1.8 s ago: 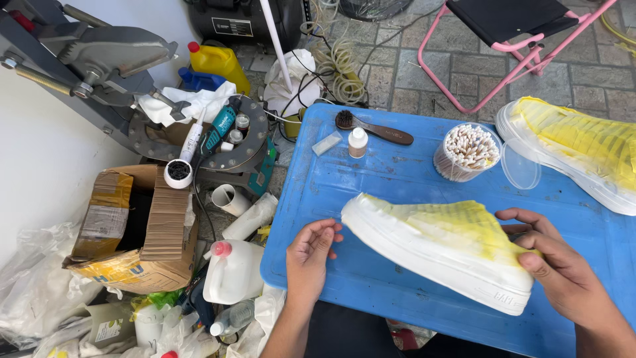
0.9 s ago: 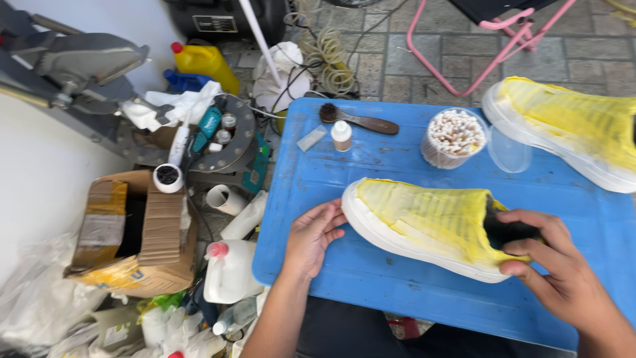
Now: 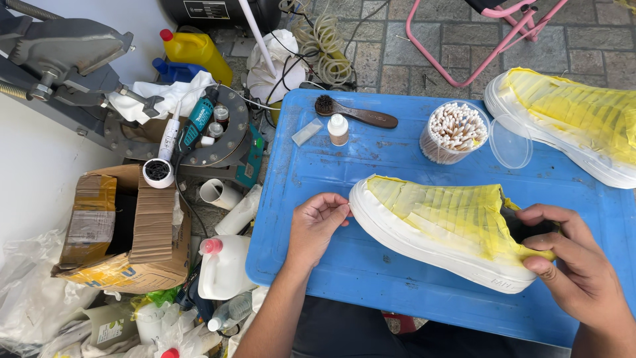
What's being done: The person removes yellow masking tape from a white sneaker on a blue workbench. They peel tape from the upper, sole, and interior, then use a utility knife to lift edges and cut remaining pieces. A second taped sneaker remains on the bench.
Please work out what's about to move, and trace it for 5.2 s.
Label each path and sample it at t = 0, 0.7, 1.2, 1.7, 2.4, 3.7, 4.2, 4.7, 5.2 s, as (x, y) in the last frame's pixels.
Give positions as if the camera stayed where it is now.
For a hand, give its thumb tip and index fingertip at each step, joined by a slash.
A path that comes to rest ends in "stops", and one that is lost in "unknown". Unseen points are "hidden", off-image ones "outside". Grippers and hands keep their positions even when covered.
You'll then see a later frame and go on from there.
white sneaker covered in yellow masking tape: (447, 231) (457, 228) (456, 225) (454, 227) (445, 226) (436, 225) (420, 215) (401, 211) (394, 211)
long strip of yellow masking tape: hidden (359, 199) (366, 210) (370, 230) (369, 223) (424, 265) (448, 286) (437, 308) (393, 304)
left hand: (347, 206)/(349, 202) (356, 205)/(354, 205) (356, 214)/(356, 221) (362, 240)/(351, 246) (375, 230)/(369, 222) (435, 289)/(430, 284) (466, 332)/(461, 326) outside (353, 356)/(364, 350)
right hand: (525, 260)/(522, 251) (550, 252)/(532, 253) (548, 250)/(531, 249) (540, 250)/(526, 246) (536, 242)/(520, 240) (523, 237)/(511, 235) (502, 226)/(495, 227) (479, 218)/(471, 220) (462, 220)/(459, 213)

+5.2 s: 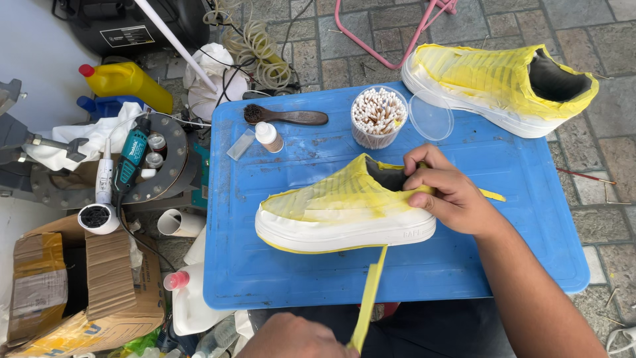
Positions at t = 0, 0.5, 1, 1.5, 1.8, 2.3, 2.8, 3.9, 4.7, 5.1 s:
white sneaker covered in yellow masking tape: (348, 209) (347, 204) (352, 206) (354, 206) (363, 207) (373, 210) (343, 208) (313, 222) (306, 237) (299, 238)
long strip of yellow masking tape: (369, 298) (386, 278) (389, 281) (425, 286) (484, 281) (467, 280) (467, 280) (455, 325) (401, 269) (354, 297)
left hand: outside/(349, 350) (385, 209)/(393, 178) (386, 200)/(398, 174) (384, 196)/(399, 176) (387, 194)/(396, 176) (391, 202)/(399, 183) (348, 254)/(362, 233) (401, 246)/(367, 260) (357, 315)/(336, 301) (349, 265)/(325, 277)
right hand: (410, 204)/(408, 197) (404, 196)/(397, 186) (381, 253)/(389, 248) (439, 259)/(443, 258) (490, 262)/(495, 267) (477, 289)/(481, 242) (445, 272)/(442, 228) (406, 253)/(406, 248) (419, 263)/(402, 244) (361, 300)/(360, 285)

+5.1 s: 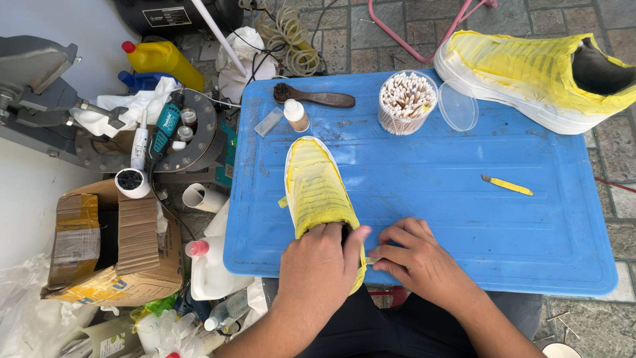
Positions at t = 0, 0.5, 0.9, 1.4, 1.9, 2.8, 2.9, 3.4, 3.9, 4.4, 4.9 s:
white sneaker covered in yellow masking tape: (320, 204) (314, 211) (319, 217) (326, 217) (329, 214) (316, 209) (318, 209) (319, 210) (330, 220) (333, 217) (330, 224)
long strip of yellow masking tape: (371, 261) (370, 249) (373, 241) (454, 201) (523, 214) (437, 219) (437, 219) (425, 163) (510, 269) (514, 257) (520, 262)
left hand: (367, 232)/(342, 244) (318, 231)/(296, 256) (295, 236)/(286, 254) (282, 217)/(279, 228) (278, 208)/(268, 220) (244, 200)/(257, 195) (249, 201)/(263, 198) (243, 198)/(261, 193) (262, 197)/(275, 195) (264, 192)/(279, 192) (268, 194)/(283, 196)
right hand: (374, 271)/(375, 256) (381, 244)/(383, 243) (391, 236)/(390, 235) (467, 197)/(462, 198) (542, 179)/(536, 183) (459, 204)/(463, 172) (436, 199)/(456, 164) (433, 174)/(436, 167) (427, 205)/(427, 203) (423, 178)/(429, 169) (418, 194)/(427, 185)

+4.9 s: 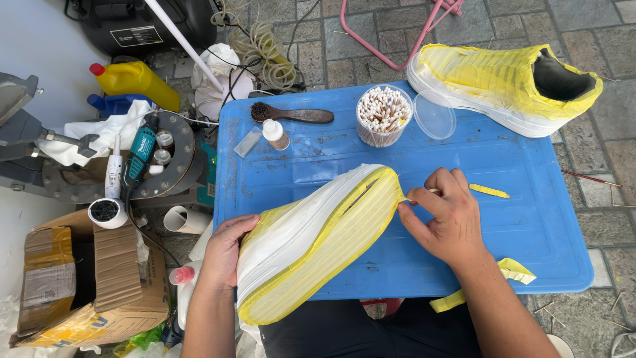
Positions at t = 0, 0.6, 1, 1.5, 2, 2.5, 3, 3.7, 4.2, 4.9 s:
white sneaker covered in yellow masking tape: (318, 242) (317, 241) (318, 234) (322, 232) (312, 212) (337, 234) (328, 227) (323, 210) (310, 222) (305, 214)
long strip of yellow masking tape: (502, 272) (510, 271) (499, 272) (394, 220) (423, 205) (448, 294) (432, 287) (434, 287) (430, 297) (415, 299)
left hand: (253, 216)/(269, 218) (255, 218)/(272, 217) (256, 216)/(272, 216) (257, 216)/(271, 214) (248, 213)/(260, 226) (283, 271)/(277, 258) (260, 222)/(254, 214) (290, 233)/(273, 201) (286, 226)/(272, 208) (277, 215)/(263, 215)
right hand: (401, 208)/(408, 198) (394, 219)/(415, 206) (400, 216)/(412, 218) (394, 234)/(401, 237) (409, 211)/(403, 187) (419, 194)/(386, 196) (415, 226)/(398, 217) (399, 226)/(396, 223) (389, 254)/(384, 244) (388, 242)/(385, 237)

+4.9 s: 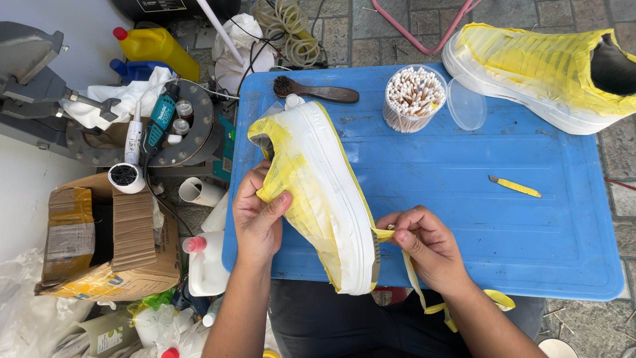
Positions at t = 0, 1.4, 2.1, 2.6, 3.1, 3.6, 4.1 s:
white sneaker covered in yellow masking tape: (318, 197) (327, 216) (331, 221) (333, 229) (343, 233) (340, 236) (343, 240)
long strip of yellow masking tape: (421, 293) (405, 278) (408, 278) (409, 285) (394, 260) (390, 258) (395, 248)
left hand: (290, 195)/(275, 194) (293, 212)/(282, 205) (298, 219)/(282, 214) (296, 226)/(280, 218) (301, 233)/(285, 222) (301, 235)/(283, 225) (304, 236)/(288, 224)
right hand: (400, 233)/(397, 228) (394, 234)/(392, 234) (390, 238)/(388, 241) (387, 245)/(380, 236) (398, 226)/(393, 228) (388, 225)/(381, 225) (408, 222)/(398, 214)

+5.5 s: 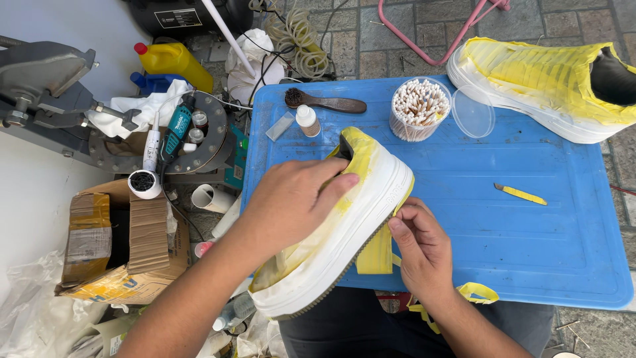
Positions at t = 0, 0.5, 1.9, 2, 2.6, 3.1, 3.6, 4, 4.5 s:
white sneaker covered in yellow masking tape: (336, 224) (329, 221) (334, 216) (332, 217) (325, 213) (315, 213) (322, 206) (329, 202) (331, 201)
long strip of yellow masking tape: (380, 256) (370, 258) (368, 260) (366, 259) (354, 258) (343, 260) (339, 256) stops
left hand: (357, 180)/(350, 173) (359, 188)/(350, 190) (360, 186)/(351, 191) (357, 187)/(352, 192) (344, 201)/(339, 195) (333, 211)/(323, 201) (336, 213)/(330, 200) (335, 219)/(328, 203) (339, 220)/(332, 204)
right hand: (395, 223)/(387, 220) (388, 230)/(387, 225) (393, 222)/(388, 217) (399, 225)/(390, 216) (391, 229)/(391, 226) (391, 239)/(388, 227) (391, 233)/(386, 229) (391, 238)/(390, 231) (395, 227)/(392, 220)

